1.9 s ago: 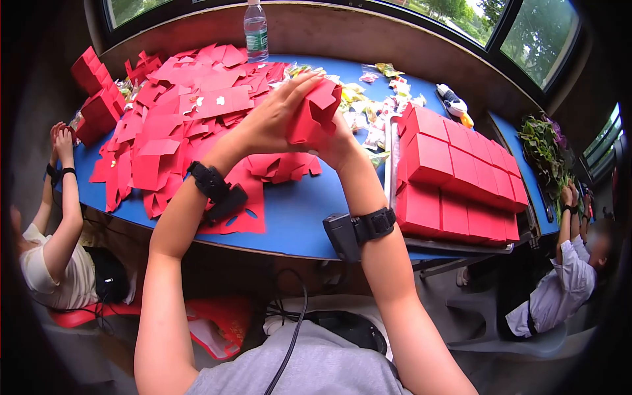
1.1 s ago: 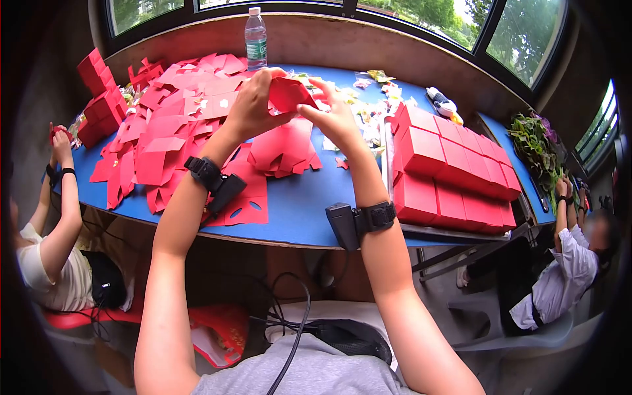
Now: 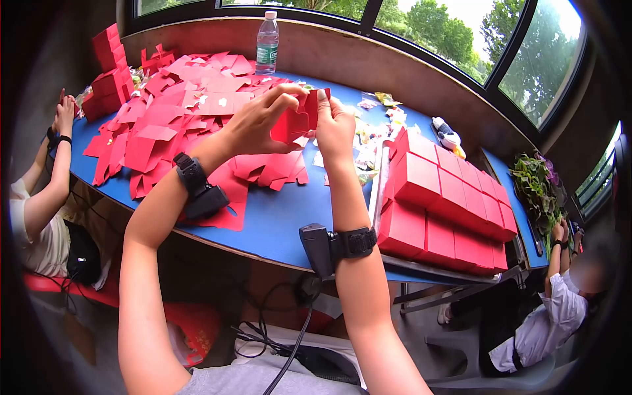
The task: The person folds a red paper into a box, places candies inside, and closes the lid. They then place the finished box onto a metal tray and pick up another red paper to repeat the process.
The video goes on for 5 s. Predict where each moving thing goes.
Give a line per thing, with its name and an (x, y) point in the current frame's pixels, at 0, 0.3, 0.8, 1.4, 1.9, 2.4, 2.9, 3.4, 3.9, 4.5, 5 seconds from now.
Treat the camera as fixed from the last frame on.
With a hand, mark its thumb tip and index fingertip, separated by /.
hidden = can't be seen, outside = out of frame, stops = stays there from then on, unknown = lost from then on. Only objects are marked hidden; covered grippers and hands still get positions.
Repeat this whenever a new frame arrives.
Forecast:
red paper box (first): (297, 116) (298, 113) (293, 118) (287, 119) (298, 112) (295, 110) (280, 105) (283, 106) (285, 114) (282, 113) (288, 112)
left hand: (295, 142)/(298, 108) (297, 139)/(295, 107) (301, 143)/(291, 109) (298, 138)/(293, 108) (289, 111)/(299, 92) (282, 101)/(296, 86) (272, 85)/(286, 75) (273, 86)/(294, 82) (279, 90)/(300, 90) (290, 108)/(285, 94) (289, 104)/(281, 100)
right hand: (322, 91)/(309, 102) (324, 99)/(307, 103) (297, 115)/(293, 102) (305, 107)/(293, 100) (296, 111)/(308, 100) (300, 108)/(303, 96) (267, 135)/(292, 81) (279, 115)/(302, 83) (272, 127)/(301, 92) (276, 127)/(300, 90) (277, 122)/(306, 86)

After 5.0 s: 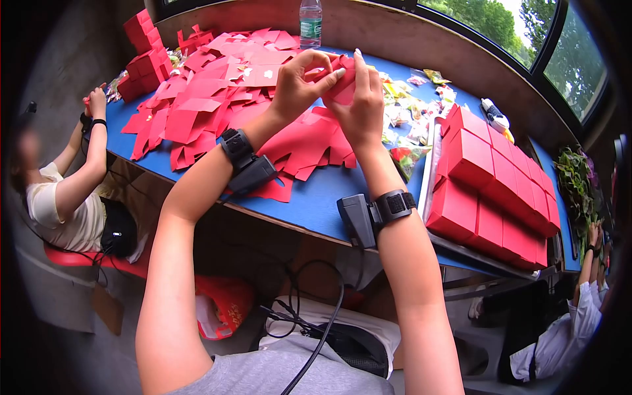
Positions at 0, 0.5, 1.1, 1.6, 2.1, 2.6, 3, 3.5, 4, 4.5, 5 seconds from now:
red paper box (first): (339, 80) (340, 80) (339, 80) (364, 75) (361, 92) (349, 97) (340, 86) (341, 74) (343, 86) (336, 92) (332, 96)
left hand: (341, 72)/(331, 68) (338, 69)/(331, 65) (333, 65)/(331, 62) (329, 61)/(330, 55) (343, 97)/(367, 81) (339, 127)/(370, 70) (347, 118)/(352, 64) (332, 88)/(328, 41) (339, 108)/(343, 64) (384, 44)/(382, 22) (400, 66)/(407, 63)
right hand: (328, 91)/(357, 54) (327, 89)/(355, 56) (327, 90)/(354, 56) (406, 66)/(378, 64) (393, 74)/(372, 70) (372, 74)/(349, 74) (360, 72)/(345, 73) (309, 88)/(330, 53) (332, 89)/(340, 71) (316, 88)/(349, 77) (311, 94)/(340, 81)

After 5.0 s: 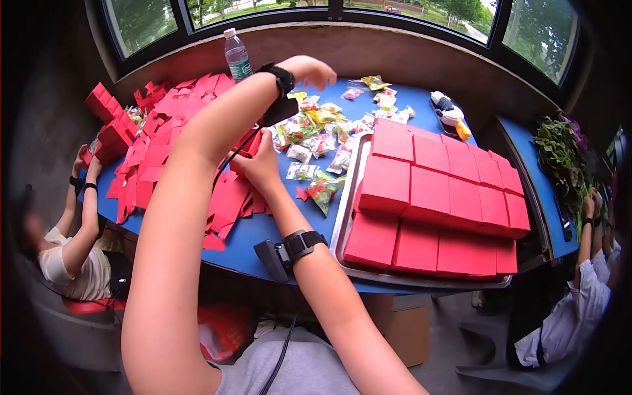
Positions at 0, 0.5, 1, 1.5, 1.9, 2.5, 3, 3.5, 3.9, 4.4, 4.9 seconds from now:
red paper box (first): (248, 148) (246, 146) (241, 145) (237, 144) (234, 146) (232, 145) (233, 145) (242, 142) (250, 142) (246, 145) (243, 148)
bunch of red-and-white wrapped candies: hidden hidden (350, 63) (387, 98) (392, 88) (411, 98) (369, 86) (309, 75) (251, 120) (243, 129) (240, 133)
left hand: (318, 91)/(330, 83) (311, 109)/(313, 105) (349, 68)/(351, 61) (387, 106)/(391, 100) (394, 94)/(396, 84) (414, 110)/(410, 101) (386, 122)/(376, 114) (303, 88)/(312, 59) (259, 132)/(256, 95) (246, 138)/(245, 118) (244, 147)/(248, 125)
right hand: (227, 155)/(255, 130) (224, 153)/(253, 135) (223, 154)/(252, 131) (218, 155)/(251, 128) (223, 158)/(253, 134) (229, 159)/(252, 137) (225, 158)/(243, 136) (225, 155)/(253, 123) (235, 156)/(261, 129) (229, 162)/(258, 129) (232, 165)/(255, 131)

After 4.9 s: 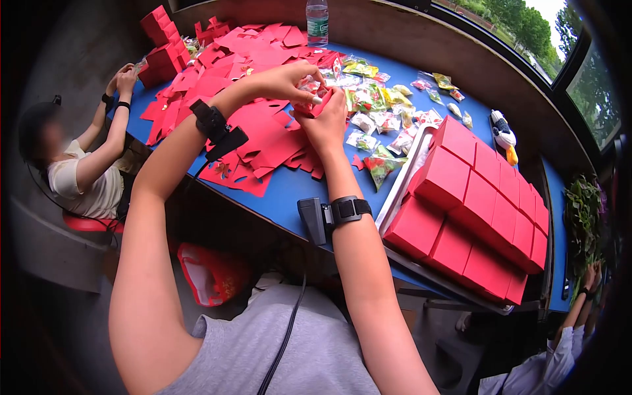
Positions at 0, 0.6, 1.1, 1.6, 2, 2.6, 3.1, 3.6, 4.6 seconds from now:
red paper box (first): (313, 100) (316, 100) (317, 101) (315, 103) (318, 103) (317, 102) (320, 103) (318, 104) (324, 109)
left hand: (315, 99)/(324, 80) (310, 93)/(319, 80) (316, 97)/(314, 94) (318, 89)/(321, 67) (322, 76)/(318, 57) (322, 84)/(326, 82) (328, 96)/(323, 83) (318, 76)/(317, 64) (312, 88)/(321, 88)
right hand: (295, 113)/(330, 88) (294, 109)/(331, 88) (296, 110)/(334, 88) (296, 111)/(334, 88) (297, 110)/(333, 88) (298, 108)/(330, 88) (298, 110)/(334, 83) (335, 86)/(368, 90) (326, 100)/(325, 98)

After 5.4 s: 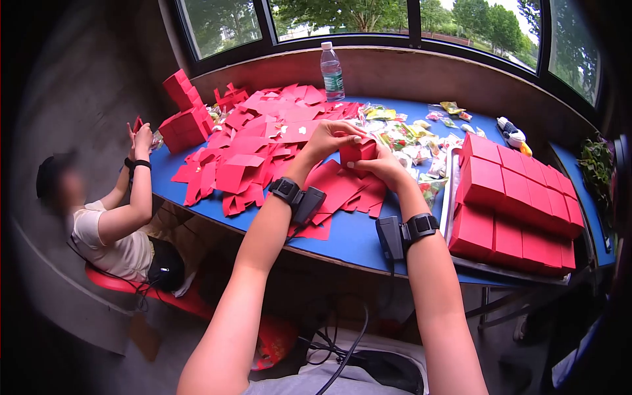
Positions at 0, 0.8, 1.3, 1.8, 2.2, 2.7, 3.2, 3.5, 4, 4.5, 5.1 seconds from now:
red paper box (first): (357, 153) (356, 154) (358, 157) (360, 153) (360, 128) (584, 248) (577, 260) (573, 247) stops
red paper box (second): (336, 193) (336, 193) (336, 193) (336, 193) (336, 193) (336, 193) (336, 193) (336, 193) (336, 193) (336, 193) (366, 154)
left hand: (360, 139)/(362, 134) (353, 139)/(363, 130) (354, 144)/(362, 138) (351, 157)/(361, 136) (355, 145)/(360, 110) (578, 259)/(594, 235) (573, 266)/(583, 245) (598, 191)/(592, 167) (331, 109)/(325, 105) (331, 140)/(325, 124) (352, 175)/(365, 118)
right hand: (351, 169)/(355, 142) (357, 166)/(359, 146) (357, 165)/(358, 144) (360, 159)/(361, 140) (384, 124)/(371, 129) (383, 137)/(381, 135) (378, 147)/(381, 142) (367, 142)/(373, 135) (352, 169)/(369, 156) (358, 156)/(371, 157) (392, 125)/(392, 136)

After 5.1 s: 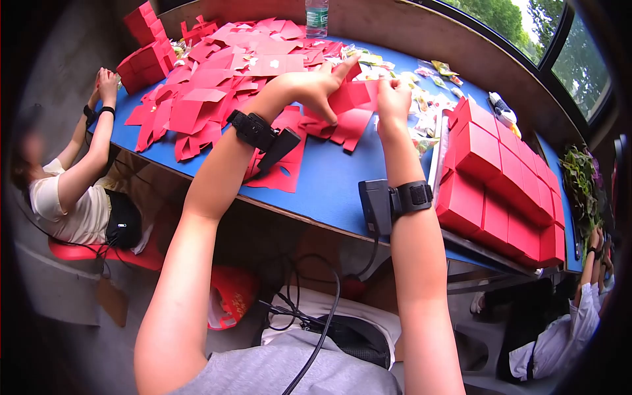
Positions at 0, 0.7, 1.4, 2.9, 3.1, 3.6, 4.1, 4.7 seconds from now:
red paper box (second): (351, 96) (353, 63) (340, 54) (375, 64) (404, 65) (424, 69) (383, 58) (389, 58)
left hand: (329, 119)/(352, 57) (355, 51)/(340, 36) (326, 39)/(322, 44) (348, 65)/(356, 70) (340, 51)/(346, 53) (341, 81)/(353, 75) (342, 73)/(340, 61) (355, 12)/(349, 11)
right hand: (383, 70)/(380, 82) (339, 79)/(363, 63) (327, 80)/(375, 60) (340, 69)/(424, 54) (378, 63)/(447, 66) (402, 68)/(463, 84) (359, 73)/(433, 55) (377, 61)/(445, 65)

